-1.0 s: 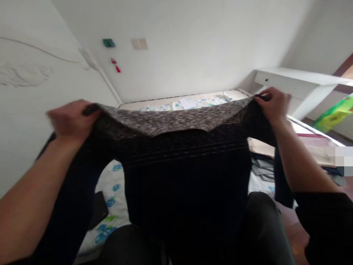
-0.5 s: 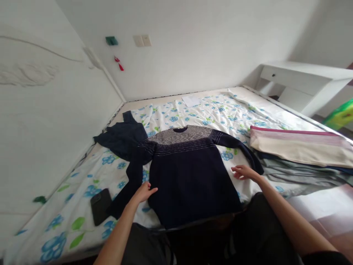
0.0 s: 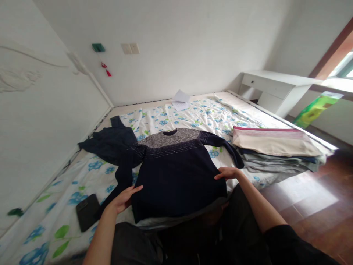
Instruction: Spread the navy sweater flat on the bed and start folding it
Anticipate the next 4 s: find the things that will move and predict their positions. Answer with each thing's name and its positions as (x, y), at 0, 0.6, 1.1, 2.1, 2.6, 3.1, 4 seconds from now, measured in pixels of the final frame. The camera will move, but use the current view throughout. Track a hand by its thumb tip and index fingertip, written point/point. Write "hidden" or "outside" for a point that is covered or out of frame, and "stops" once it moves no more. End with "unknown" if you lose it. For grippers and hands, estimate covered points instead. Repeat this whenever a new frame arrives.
left hand: (147, 188)/(144, 189) (151, 193)/(146, 189) (152, 192)/(145, 188) (132, 200)/(125, 199) (120, 202)/(109, 210) outside unknown
right hand: (211, 180)/(217, 177) (235, 156)/(237, 157) (258, 137)/(258, 136) (218, 187)/(227, 185) (218, 185)/(227, 185) (217, 184)/(226, 185) (221, 183)/(228, 182)

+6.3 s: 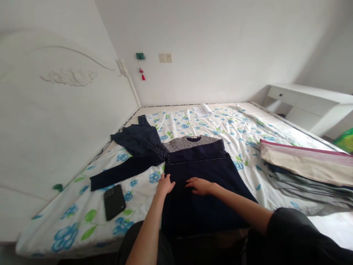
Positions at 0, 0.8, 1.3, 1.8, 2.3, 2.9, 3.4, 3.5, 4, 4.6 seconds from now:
left hand: (173, 183)/(169, 175) (172, 185)/(170, 181) (175, 173)/(176, 169) (178, 167)/(177, 162) unknown
right hand: (195, 195)/(185, 191) (241, 186)/(243, 180) (237, 169)/(238, 167) (230, 162)/(226, 157) (231, 163)/(229, 163) (223, 145)/(225, 149) (226, 144)/(228, 147) (228, 146)/(229, 147) (218, 148)/(219, 142) (185, 159)/(184, 153)

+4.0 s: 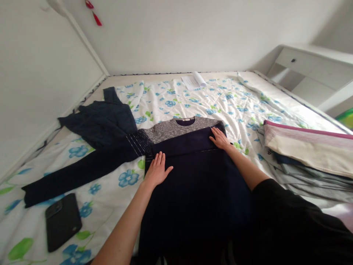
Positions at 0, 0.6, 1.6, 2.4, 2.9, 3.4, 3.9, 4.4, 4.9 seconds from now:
navy sweater with grey yoke: (193, 175) (192, 174) (191, 173) (189, 172) (189, 172) (187, 173) (189, 173) (188, 176) (193, 183)
left hand: (171, 166)/(165, 154) (169, 170)/(161, 157) (168, 169)/(159, 156) (167, 170)/(159, 156) (167, 169)/(159, 156) (168, 168)/(159, 155) (168, 167)/(160, 154) (165, 171)/(157, 159) (164, 202)/(154, 186)
right hand: (212, 135)/(213, 126) (168, 152)/(166, 143) (217, 128)/(221, 123) (208, 125)/(217, 121) (211, 121)/(221, 120) (201, 133)/(205, 127) (226, 128)/(227, 127) (237, 160)/(239, 152) (242, 178)/(243, 168)

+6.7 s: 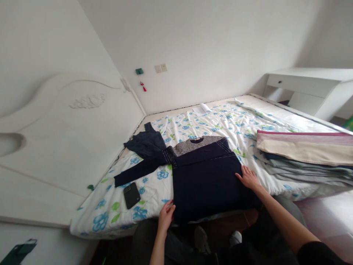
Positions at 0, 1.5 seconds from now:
navy sweater with grey yoke: (205, 175) (204, 168)
left hand: (178, 203)/(175, 201) (174, 134)/(174, 129)
right hand: (237, 174)/(242, 167) (213, 171)/(215, 163)

